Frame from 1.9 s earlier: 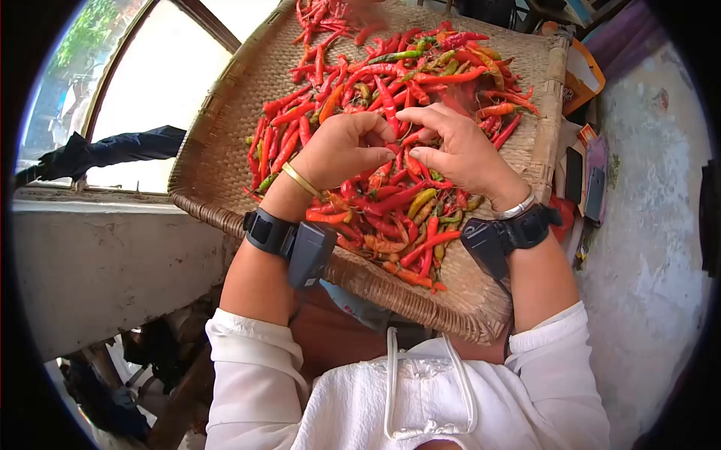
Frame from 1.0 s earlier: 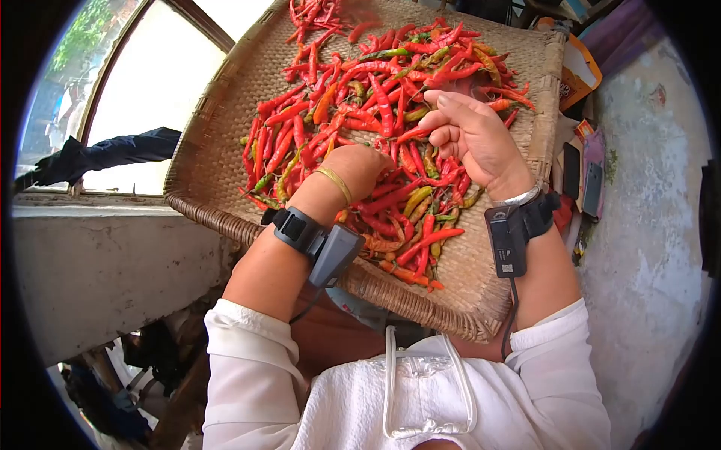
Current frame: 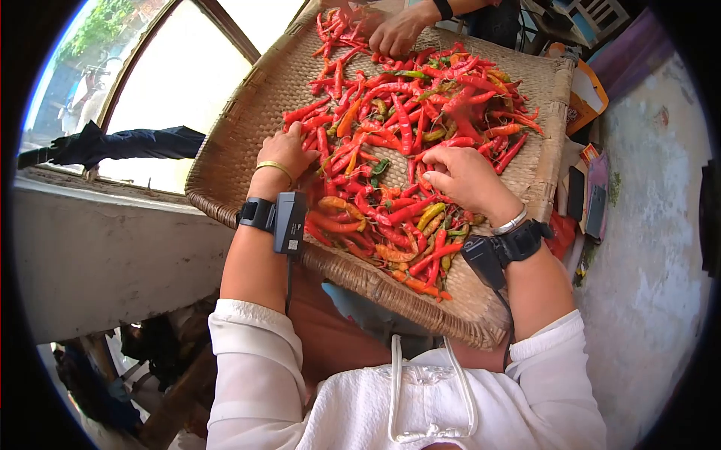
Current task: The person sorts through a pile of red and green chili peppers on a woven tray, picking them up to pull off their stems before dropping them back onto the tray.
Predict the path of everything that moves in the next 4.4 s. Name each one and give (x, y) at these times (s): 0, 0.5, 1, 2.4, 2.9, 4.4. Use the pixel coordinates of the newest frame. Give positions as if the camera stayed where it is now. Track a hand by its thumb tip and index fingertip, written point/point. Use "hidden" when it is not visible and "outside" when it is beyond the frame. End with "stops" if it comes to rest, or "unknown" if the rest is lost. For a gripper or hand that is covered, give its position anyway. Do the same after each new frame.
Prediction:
large red chili pepper: hidden (389, 141) (398, 139) (456, 107) hidden hidden
left hand: (313, 154)/(297, 133) (387, 146)/(386, 129) (372, 127)/(351, 124) (397, 142)/(397, 129) (385, 166)/(386, 163) (395, 139)/(386, 143)
right hand: (429, 176)/(429, 167) (432, 179)/(433, 153) (427, 165)/(422, 172) (456, 108)/(452, 112) (519, 110)/(518, 96) (447, 166)/(447, 156)

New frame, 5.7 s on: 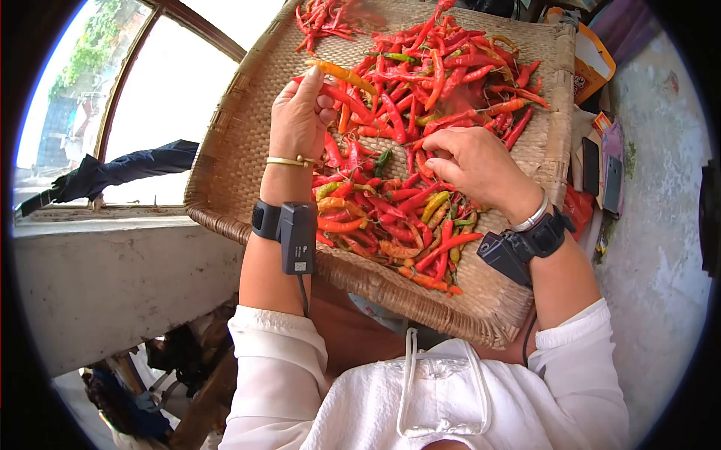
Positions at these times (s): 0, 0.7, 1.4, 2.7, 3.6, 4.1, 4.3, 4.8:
red chili pepper: hidden (424, 172) (435, 90) hidden hidden hidden hidden hidden
red chili pepper: hidden hidden (325, 110) (336, 91) hidden hidden hidden hidden
left hand: (313, 70)/(322, 70) (369, 139)/(352, 132) (325, 97)/(323, 80) (338, 104)/(326, 90) (327, 99)/(322, 117) (385, 114)/(378, 86) (403, 129)/(388, 100) (413, 125)/(394, 113)
right hand: (432, 163)/(434, 153) (439, 179)/(449, 173) (433, 101)/(435, 79) (416, 150)/(414, 142) (422, 153)/(420, 145) (420, 158)/(423, 148) (427, 172)/(425, 158) (411, 144)/(410, 138)

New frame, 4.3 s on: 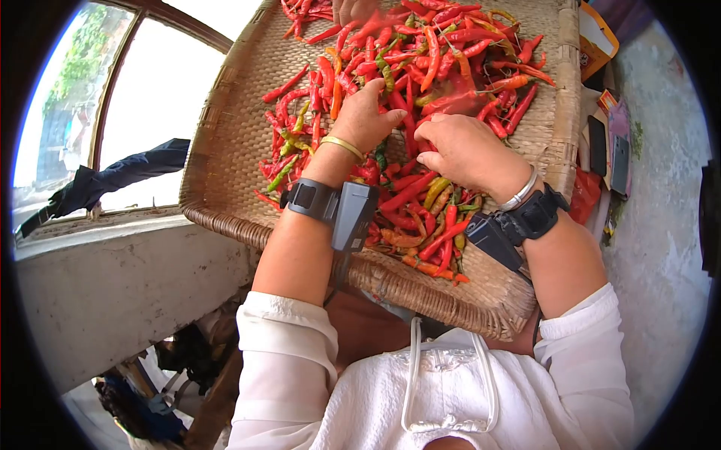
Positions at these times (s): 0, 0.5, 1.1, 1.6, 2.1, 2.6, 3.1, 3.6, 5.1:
light green chili pepper: (386, 74) (386, 74) (351, 29) hidden hidden hidden hidden hidden hidden
red chili pepper: hidden (414, 146) (472, 106) (488, 120) hidden hidden hidden hidden hidden
slim red chili pepper: hidden hidden hidden hidden hidden hidden (379, 113) (298, 53) (298, 53)
left hand: (399, 111)/(382, 81) (409, 106)/(389, 94) (352, 51)/(362, 50) (373, 104)/(373, 95) (380, 133)/(387, 132) (333, 54)/(322, 37) (350, 112)/(358, 108) (360, 118)/(360, 103) (367, 170)/(358, 156)
right hand: (427, 155)/(425, 140) (408, 126)/(407, 120) (471, 95)/(479, 95) (519, 71)/(526, 57) (461, 112)/(475, 105) (458, 111)/(470, 107) (447, 119)/(462, 112) (446, 121)/(460, 114) (445, 146)/(455, 137)

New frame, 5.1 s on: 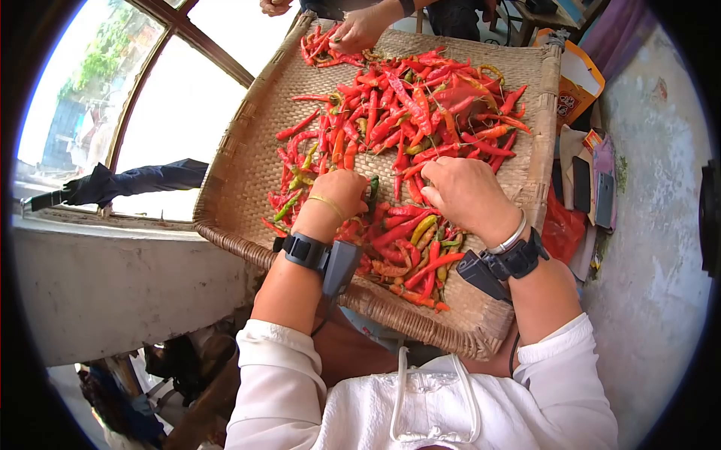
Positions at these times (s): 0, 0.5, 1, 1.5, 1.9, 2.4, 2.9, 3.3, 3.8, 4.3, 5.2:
dark green chili pepper: (373, 189) (373, 189) (417, 188) (423, 91) (419, 97) stops
red chili pepper: hidden hidden hidden hidden hidden hidden hidden hidden (397, 173) (404, 140) hidden
left hand: (363, 208)/(357, 195) (377, 210)/(366, 202) (392, 206)/(396, 199) (377, 216)/(376, 203) (398, 227)/(394, 214) (385, 185)/(379, 184) (369, 111)/(370, 97) (411, 249)/(406, 233) (393, 186)/(387, 178) (365, 161)/(359, 163) (386, 170)/(381, 169)
right hand: (428, 189)/(436, 181) (426, 215)/(433, 206) (412, 190)/(415, 174) (420, 129)/(427, 95) (415, 195)/(413, 177) (401, 191)/(401, 172) (425, 137)/(444, 101) (405, 166)/(404, 144) (403, 170)/(403, 152) (400, 152)/(400, 161) (400, 173)/(401, 158)

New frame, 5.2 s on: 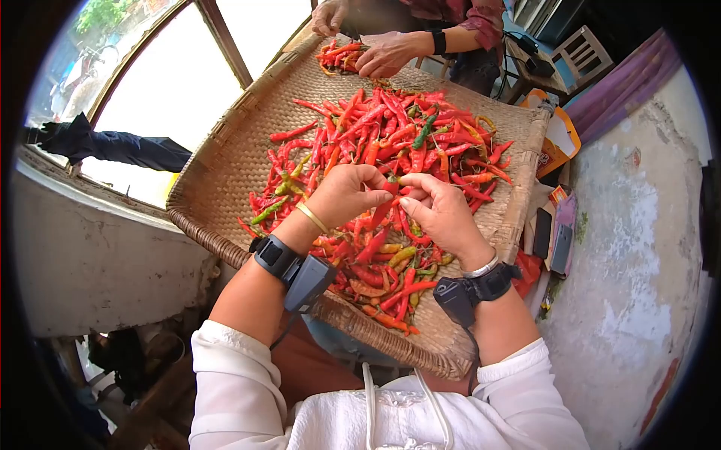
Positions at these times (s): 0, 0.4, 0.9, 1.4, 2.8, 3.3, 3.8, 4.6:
long red chili pepper: (383, 205) (433, 159) (436, 140) stops
left hand: (389, 195)/(383, 193) (377, 212)/(372, 202) (368, 195)/(363, 193) (313, 174)/(299, 168) (320, 158)/(308, 158) (303, 137)/(297, 143) (355, 153)/(347, 127) (371, 157)/(361, 148)
right hand: (405, 200)/(406, 187) (449, 155)/(439, 154) (425, 185)/(418, 176) (418, 195)/(414, 185) (397, 217)/(396, 202) (390, 225)/(393, 211) (386, 232)/(393, 221) unknown

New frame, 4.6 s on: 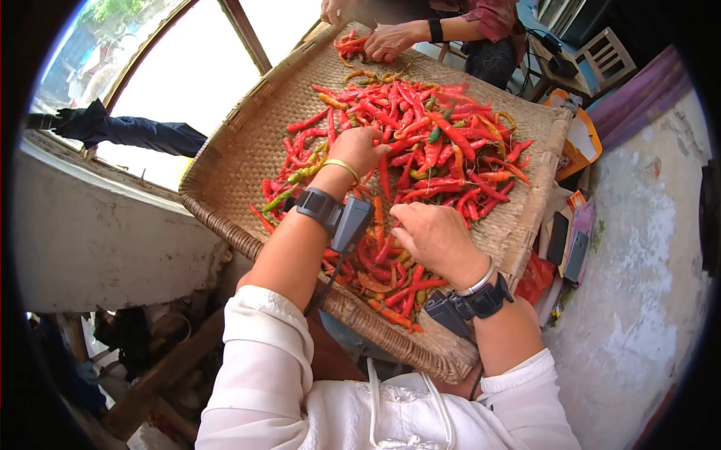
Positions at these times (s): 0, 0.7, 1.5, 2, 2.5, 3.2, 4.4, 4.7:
red chili pepper: hidden hidden hidden (385, 211) (424, 195) hidden hidden hidden
orange chili pepper: hidden hidden hidden hidden hidden (350, 182) (392, 191) (414, 194)
curved red chili pepper: hidden hidden hidden hidden hidden hidden (462, 261) (450, 270)
left hand: (386, 149)/(376, 139) (364, 94)/(366, 98) (350, 164)/(347, 156) (361, 219)/(363, 207) (331, 238)/(326, 222) (343, 196)/(330, 192) (389, 218)/(381, 218) (412, 221)/(403, 219)

